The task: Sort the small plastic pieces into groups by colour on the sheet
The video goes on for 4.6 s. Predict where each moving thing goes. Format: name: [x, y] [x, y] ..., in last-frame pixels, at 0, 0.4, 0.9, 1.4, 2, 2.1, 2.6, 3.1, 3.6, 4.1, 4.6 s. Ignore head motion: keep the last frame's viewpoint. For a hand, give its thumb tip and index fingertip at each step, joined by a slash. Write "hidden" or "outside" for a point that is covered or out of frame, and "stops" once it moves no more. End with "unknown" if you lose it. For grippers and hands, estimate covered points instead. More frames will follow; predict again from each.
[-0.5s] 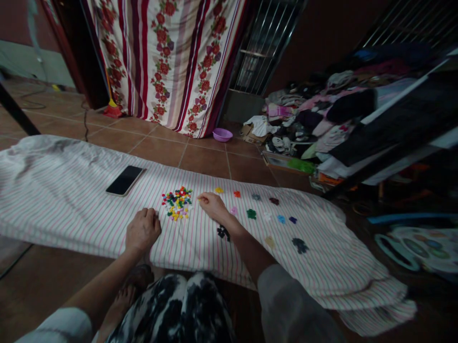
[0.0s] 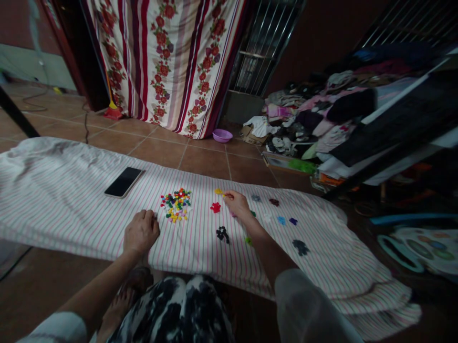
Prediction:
small white plastic piece: hidden hidden hidden hidden hidden hidden [189, 206] [190, 204] [240, 205] [271, 216] [267, 216]
right hand: [227, 198]/[222, 196] [229, 196]/[224, 193] [225, 195]/[221, 194] [225, 196]/[221, 194] [214, 197]/[208, 197] [205, 200]/[200, 200] [193, 210]/[189, 209] [195, 208]/[190, 207] [245, 209]/[239, 206] [277, 219]/[269, 215] [274, 221]/[266, 216]

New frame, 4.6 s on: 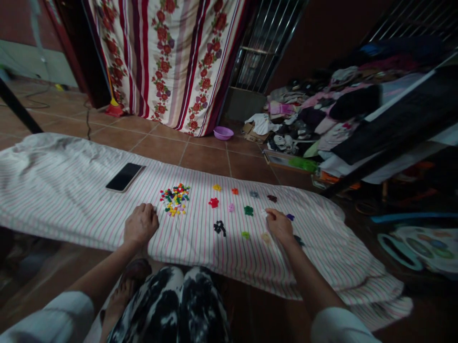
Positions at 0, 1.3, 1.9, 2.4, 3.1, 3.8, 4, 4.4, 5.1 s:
small pink plastic piece: hidden [180, 207] [200, 198] [231, 210] [233, 210] hidden hidden hidden hidden
right hand: [271, 216]/[264, 212] [182, 210]/[180, 209] [200, 201]/[199, 200] [234, 215]/[231, 213] [237, 213]/[232, 213] [193, 215]/[188, 211] [186, 214]/[182, 209] [186, 214]/[184, 212] [185, 215]/[183, 214]

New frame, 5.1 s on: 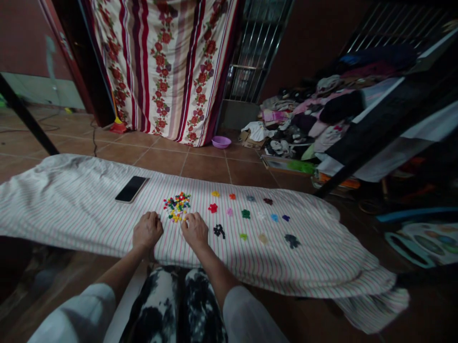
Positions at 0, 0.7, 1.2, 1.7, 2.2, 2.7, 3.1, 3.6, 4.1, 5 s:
small yellow plastic piece: [184, 220] [183, 222] [183, 220] [183, 220] [184, 220] [197, 200] [219, 194] [218, 194] [216, 194] hidden
right hand: [186, 222]/[185, 221] [186, 221]/[185, 221] [185, 221]/[185, 220] [185, 221]/[185, 220] [186, 222]/[185, 220] [198, 203]/[198, 202] [221, 193]/[220, 193] [220, 193]/[218, 192] [218, 192]/[215, 190] [193, 197]/[189, 196]

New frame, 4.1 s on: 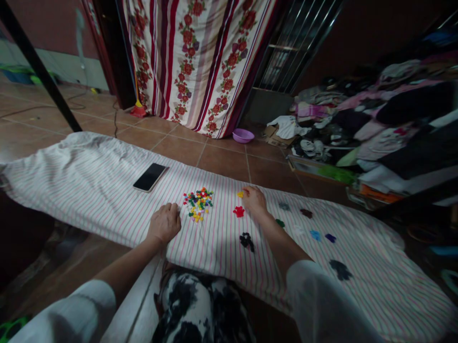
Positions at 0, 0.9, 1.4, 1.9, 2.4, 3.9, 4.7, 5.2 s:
small lime green plastic piece: hidden [211, 193] [220, 190] [257, 199] [299, 232] [275, 251] [274, 254] [274, 256]
right hand: [245, 192]/[240, 190] [215, 194]/[210, 192] [221, 194]/[218, 191] [257, 200]/[256, 197] [303, 234]/[298, 229] [274, 254]/[270, 244] [274, 256]/[272, 253] [272, 258]/[272, 247]

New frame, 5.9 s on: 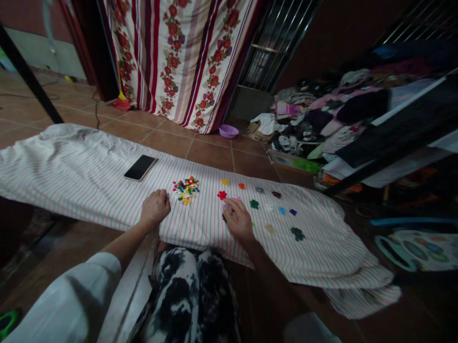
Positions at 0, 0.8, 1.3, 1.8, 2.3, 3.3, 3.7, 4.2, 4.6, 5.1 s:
small grey plastic piece: hidden [199, 190] [198, 190] [213, 190] [258, 197] [261, 193] hidden hidden hidden hidden
right hand: [227, 208]/[223, 202] [200, 192]/[200, 190] [201, 193]/[199, 190] [217, 194]/[213, 191] [261, 200]/[256, 197] [267, 200]/[259, 195] [280, 204]/[274, 197] [237, 193]/[232, 189] [203, 190]/[198, 189] [199, 191]/[197, 189]

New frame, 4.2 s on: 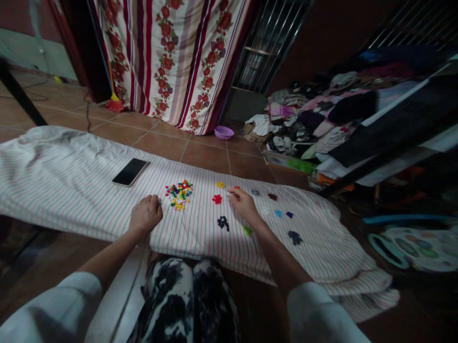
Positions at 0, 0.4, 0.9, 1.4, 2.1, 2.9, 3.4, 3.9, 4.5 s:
small dark green plastic piece: hidden [192, 192] [192, 193] [192, 192] [254, 198] [251, 203] [250, 202] hidden hidden
right hand: [232, 196]/[226, 192] [197, 194]/[191, 193] [193, 195]/[191, 193] [193, 193]/[192, 193] [256, 201]/[253, 197] [257, 207]/[248, 201] [255, 207]/[247, 201] [253, 198]/[245, 192] [198, 194]/[188, 185]

